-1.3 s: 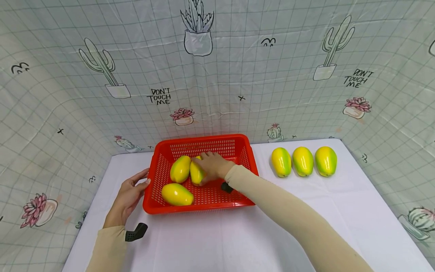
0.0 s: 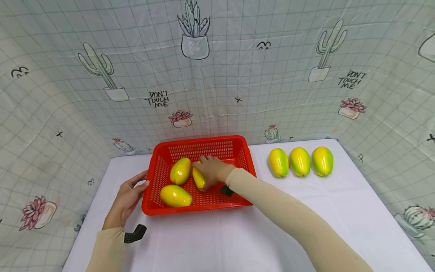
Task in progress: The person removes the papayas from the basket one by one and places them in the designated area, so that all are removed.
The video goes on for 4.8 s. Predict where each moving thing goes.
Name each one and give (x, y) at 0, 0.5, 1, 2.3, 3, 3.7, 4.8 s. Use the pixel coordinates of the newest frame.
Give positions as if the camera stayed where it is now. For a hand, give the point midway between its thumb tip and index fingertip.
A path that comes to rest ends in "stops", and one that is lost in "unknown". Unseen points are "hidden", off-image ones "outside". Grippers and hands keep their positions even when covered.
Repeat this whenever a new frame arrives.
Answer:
yellow-green papaya: (200, 176) (208, 167) (221, 159) (271, 165) (275, 184) (282, 191) (285, 191)
right hand: (199, 176) (207, 169) (220, 161) (271, 165) (277, 183) (283, 191) (285, 193)

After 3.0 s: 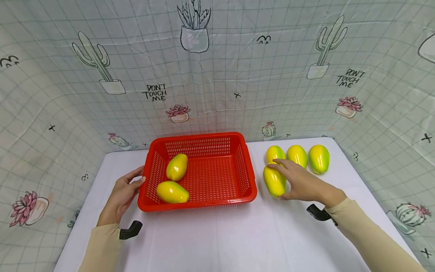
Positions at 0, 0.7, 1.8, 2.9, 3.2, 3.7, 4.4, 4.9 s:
yellow-green papaya: (275, 181) (282, 186) (286, 185) (285, 180) stops
right hand: (275, 181) (281, 188) (282, 190) (277, 183) (267, 175) (241, 169) (207, 172) (191, 181)

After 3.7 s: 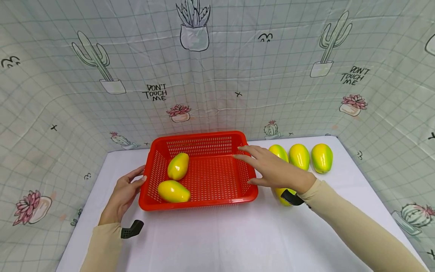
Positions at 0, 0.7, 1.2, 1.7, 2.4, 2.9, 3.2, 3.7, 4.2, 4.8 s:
yellow-green papaya: (174, 191) (174, 191) (174, 191) (174, 191) (173, 192) (174, 192) (176, 192) (181, 192) (184, 187) (199, 171)
right hand: (242, 169) (208, 171) (192, 180) (186, 187) (179, 191) (177, 192) (179, 192) (182, 192) (185, 186) (199, 171)

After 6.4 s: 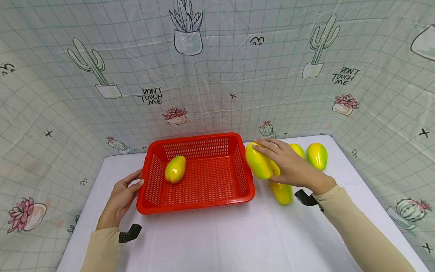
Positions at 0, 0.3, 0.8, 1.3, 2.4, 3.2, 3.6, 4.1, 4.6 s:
yellow-green papaya: (260, 161) (269, 164) (287, 164) (299, 167) (303, 184) (303, 185) (302, 185) stops
right hand: (262, 163) (271, 167) (290, 168) (302, 171) (306, 186) (304, 188) (303, 187) (304, 186) (303, 178)

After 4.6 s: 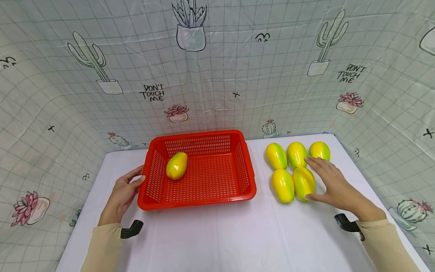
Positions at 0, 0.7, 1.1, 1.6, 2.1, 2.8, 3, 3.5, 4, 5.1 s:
right hand: (305, 177) (285, 164) (270, 162) (250, 162) (231, 165) (209, 161) (201, 161) (188, 161) (180, 163) (179, 173)

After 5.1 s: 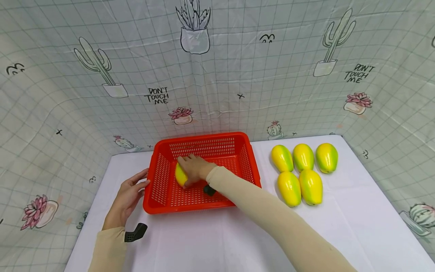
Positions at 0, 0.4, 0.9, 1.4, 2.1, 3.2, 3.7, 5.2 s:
yellow-green papaya: (183, 173) (185, 176) (190, 176) (203, 165) (234, 157) (283, 164) (299, 170) (340, 187)
right hand: (184, 175) (185, 177) (190, 177) (202, 165) (233, 158) (282, 165) (296, 173) (337, 187)

